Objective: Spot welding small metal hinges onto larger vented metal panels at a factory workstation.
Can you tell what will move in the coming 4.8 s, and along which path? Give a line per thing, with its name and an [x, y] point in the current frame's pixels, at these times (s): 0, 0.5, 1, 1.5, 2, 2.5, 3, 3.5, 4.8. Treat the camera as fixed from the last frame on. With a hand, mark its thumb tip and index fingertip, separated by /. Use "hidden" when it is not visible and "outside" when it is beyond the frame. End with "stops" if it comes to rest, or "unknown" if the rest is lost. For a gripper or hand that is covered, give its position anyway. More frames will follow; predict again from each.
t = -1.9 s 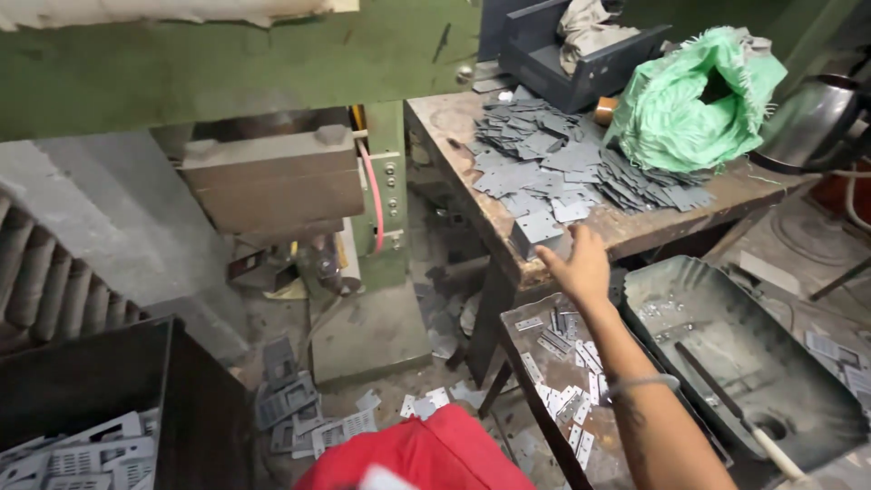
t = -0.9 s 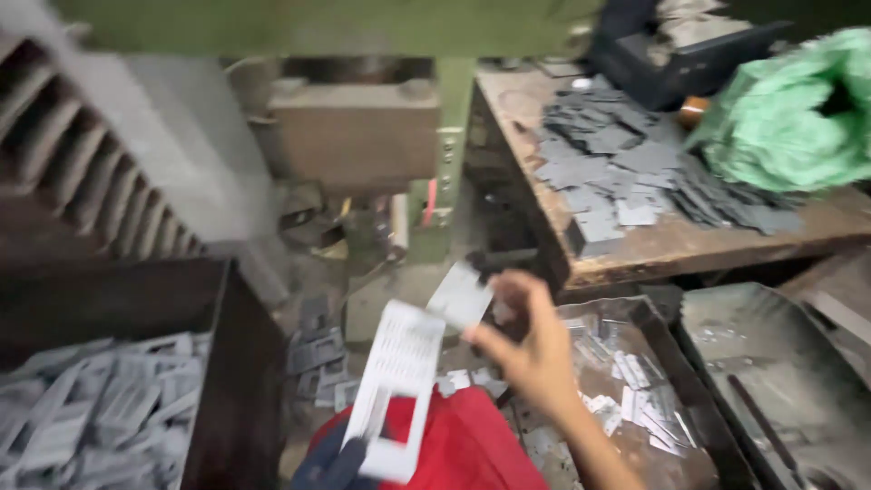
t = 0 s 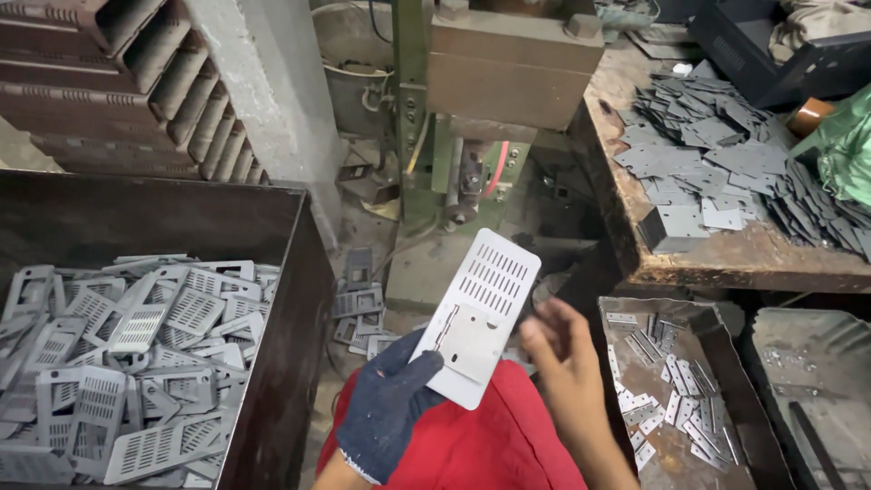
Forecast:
vented grey metal panel: [476, 316] [480, 316] [481, 317] [482, 317] [483, 316] [492, 312] [500, 306] [500, 304] [504, 210]
small grey metal hinge plate: [467, 342] [470, 342] [469, 344] [471, 343] [471, 342] [481, 339] [486, 335] [484, 334] [492, 220]
left hand: [431, 357]/[442, 331] [433, 353]/[442, 329] [431, 354]/[442, 329] [432, 351]/[442, 329] [432, 352]/[443, 331] [439, 350]/[450, 323] [443, 343]/[455, 321] [443, 342]/[454, 319] [452, 237]/[464, 216]
right hand: [513, 342]/[540, 297] [517, 329]/[505, 327] [516, 331]/[504, 322] [518, 331]/[504, 321] [520, 330]/[505, 320] [530, 329]/[516, 319] [538, 324]/[524, 313] [531, 325]/[523, 312] [540, 216]/[540, 218]

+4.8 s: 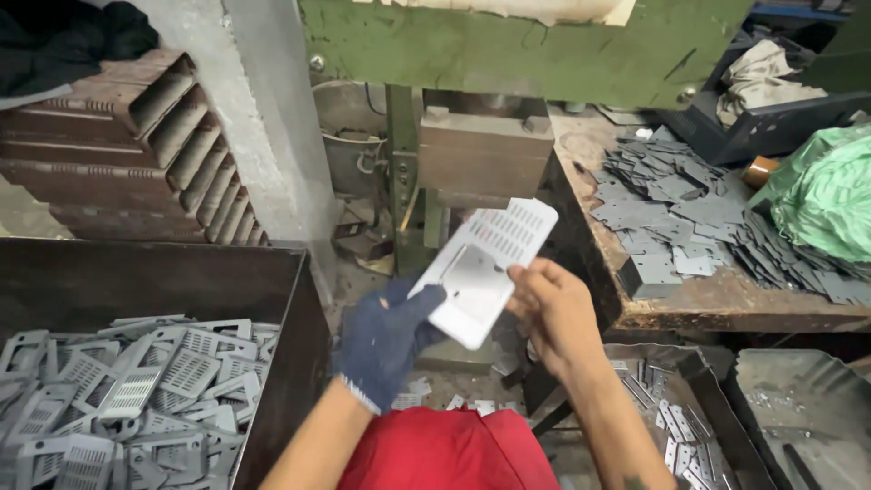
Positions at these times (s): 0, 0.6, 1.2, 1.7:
vented grey metal panel: [485, 269] [471, 255] [480, 237] [477, 248]
small grey metal hinge plate: [474, 279] [467, 256] [478, 244] [479, 249]
left hand: [437, 296]/[449, 276] [428, 258]/[438, 250] [444, 265]/[439, 237] [450, 269]/[441, 234]
right hand: [518, 275]/[518, 277] [505, 236]/[503, 238] [517, 229]/[513, 230] [520, 227]/[516, 228]

